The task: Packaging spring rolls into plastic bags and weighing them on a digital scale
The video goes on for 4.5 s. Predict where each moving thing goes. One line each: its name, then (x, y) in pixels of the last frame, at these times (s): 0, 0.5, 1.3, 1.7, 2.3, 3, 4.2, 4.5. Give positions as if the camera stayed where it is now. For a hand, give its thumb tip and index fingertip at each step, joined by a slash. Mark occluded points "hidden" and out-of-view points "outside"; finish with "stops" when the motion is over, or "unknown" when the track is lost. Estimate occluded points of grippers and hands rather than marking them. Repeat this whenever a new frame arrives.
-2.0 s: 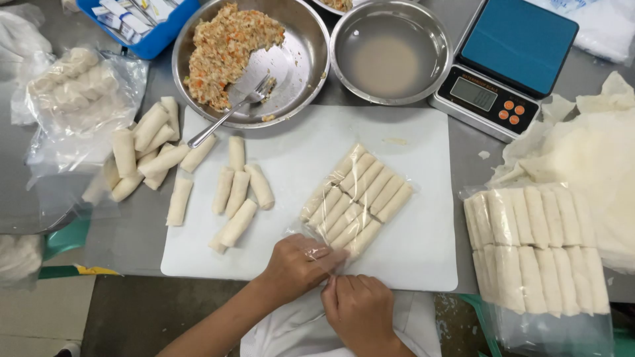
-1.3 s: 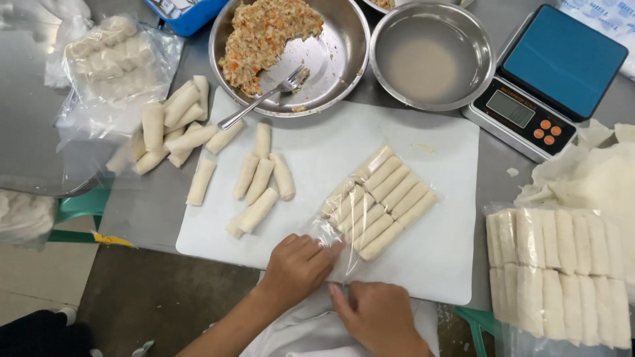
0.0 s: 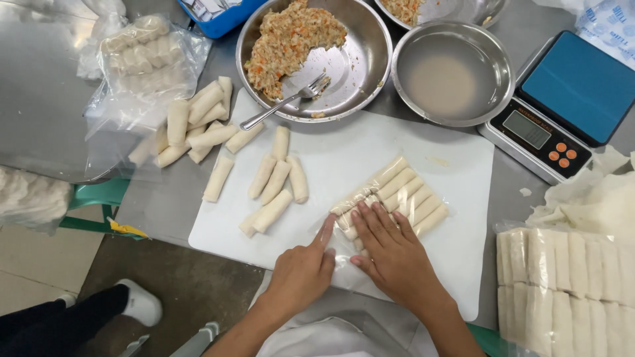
clear bag packed with spring rolls: (389, 205) (389, 213) (390, 213) (390, 216) (390, 215) (394, 219) (546, 266) outside
left hand: (330, 251)/(331, 215) (323, 253)/(332, 234) (309, 254)/(332, 221) (332, 264)/(357, 247) (317, 253)/(338, 228) (317, 248)/(332, 219) (414, 228)/(401, 150) (587, 227)/(585, 216)
right hand: (352, 255)/(354, 213) (396, 277)/(388, 274) (362, 282)/(355, 285) (373, 292)/(385, 289) (357, 291)/(367, 292) (386, 293)/(372, 285) outside/(608, 298) outside

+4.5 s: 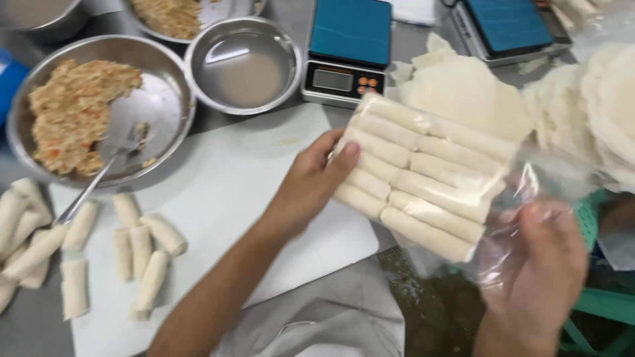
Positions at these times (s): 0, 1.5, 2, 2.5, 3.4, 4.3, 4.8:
clear bag packed with spring rolls: (422, 178) (410, 187) stops
clear plastic bag with a row of spring rolls: outside outside outside outside (353, 25) stops
left hand: (355, 145)/(366, 133) outside outside outside (325, 20)/(329, 25) (175, 118)/(151, 95) (150, 254)/(103, 238)

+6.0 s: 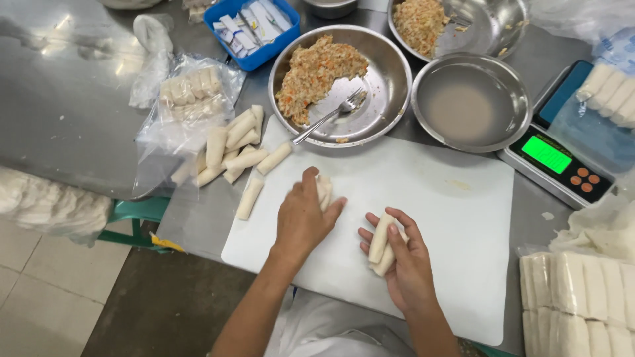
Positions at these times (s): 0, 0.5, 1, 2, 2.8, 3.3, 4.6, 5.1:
clear plastic bag with a row of spring rolls: (605, 104) (605, 104) (605, 104) (605, 104) (605, 104) (605, 104) (617, 106) outside
bunch of loose spring rolls: (352, 218) (474, 184) outside (634, 105) outside outside (615, 116) outside
single spring roll: hidden hidden hidden (536, 57) (584, 38) hidden hidden hidden
left hand: (343, 201)/(316, 174) (474, 206)/(481, 148) outside/(632, 86) (610, 93)/(604, 79) (565, 55)/(552, 49) outside/(620, 103) (588, 99)/(569, 93) (633, 110)/(614, 117)
right hand: (391, 226)/(386, 212) (613, 284)/(604, 243) outside outside outside outside outside outside

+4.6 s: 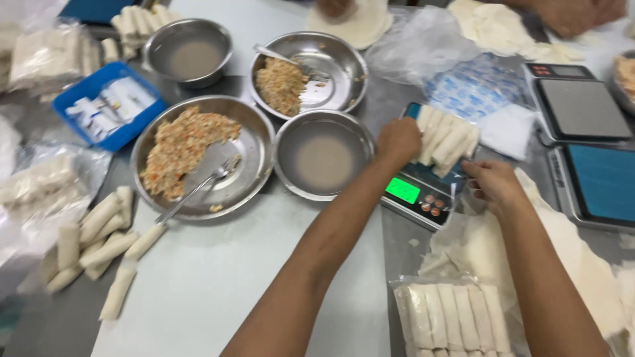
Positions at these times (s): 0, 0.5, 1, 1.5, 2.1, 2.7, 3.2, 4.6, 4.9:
clear plastic bag with a row of spring rolls: (444, 137) (451, 174) (297, 274) (269, 274) (275, 271) stops
bunch of loose spring rolls: (444, 146) (454, 181) (280, 308) (255, 303) (256, 309) (255, 330) (304, 345) (282, 328) (276, 327)
left hand: (422, 134)/(410, 130) (415, 158)/(412, 161) (250, 279)/(250, 273) (251, 321)/(239, 300) (212, 314)/(243, 302) outside/(246, 317) (257, 333)/(246, 307) (235, 313)/(230, 301) (232, 329)/(246, 301)
right hand: (463, 163)/(469, 170) (477, 197)/(485, 200) (299, 331)/(300, 334) (273, 336)/(265, 329) (287, 311)/(282, 282) (270, 340)/(261, 306) (304, 330)/(295, 306) (277, 313)/(272, 298) (279, 314)/(275, 298)

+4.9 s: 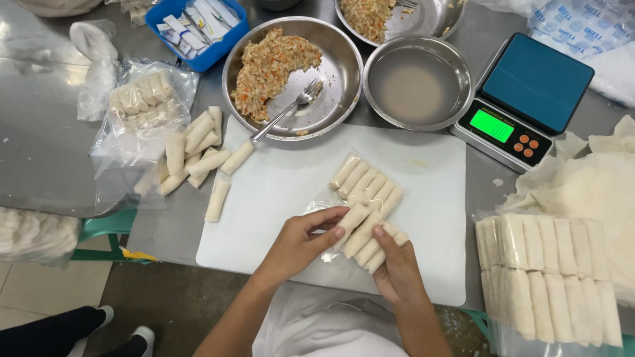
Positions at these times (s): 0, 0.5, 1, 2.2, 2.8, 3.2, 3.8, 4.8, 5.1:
bunch of loose spring rolls: (371, 238) (369, 242) (387, 249) (406, 261) (382, 252) (372, 247) (359, 248) (311, 318) (292, 269)
left hand: (342, 230)/(349, 210) (347, 239)/(355, 216) (350, 219)/(346, 206) (362, 228)/(356, 202) (347, 229)/(353, 213) (368, 268)/(357, 219) (361, 281)/(341, 222) (295, 349)/(305, 273) (282, 293)/(285, 238)
right hand: (374, 227)/(364, 216) (372, 235)/(363, 219) (389, 240)/(382, 230) (412, 258)/(401, 234) (393, 253)/(379, 230) (384, 247)/(373, 224) (379, 248)/(360, 224) (341, 253)/(336, 249) (339, 256)/(334, 254)

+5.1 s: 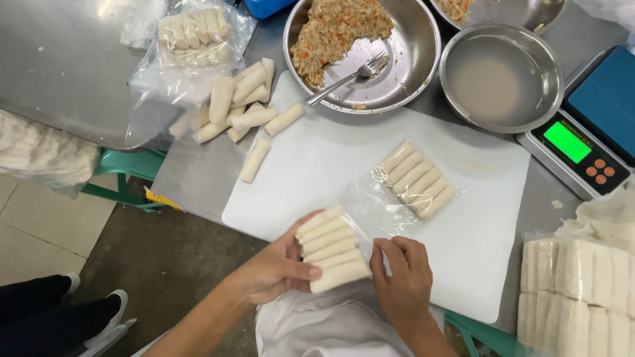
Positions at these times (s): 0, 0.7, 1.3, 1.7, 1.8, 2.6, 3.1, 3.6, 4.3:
clear plastic bag with a row of spring rolls: (409, 185) (407, 187) (403, 185) (400, 187) (400, 189) (396, 201) (398, 202) (394, 196) (395, 202)
bunch of loose spring rolls: (331, 249) (338, 244) (371, 223) (378, 222) (383, 218) (381, 221) (383, 218) (377, 211) (381, 217)
left hand: (321, 272)/(325, 215) (343, 276)/(318, 216) (378, 249)/(346, 198) (383, 246)/(351, 197) (390, 240)/(353, 194) (365, 268)/(371, 256) (359, 253)/(374, 250) (342, 246)/(352, 231) (346, 253)/(372, 242)
right hand: (381, 245)/(378, 242) (402, 220)/(400, 202) (443, 192)/(400, 169) (439, 193)/(401, 168) (444, 192)/(401, 168) (353, 285)/(380, 297) (356, 285)/(371, 303) (388, 240)/(387, 211) (365, 276)/(365, 266)

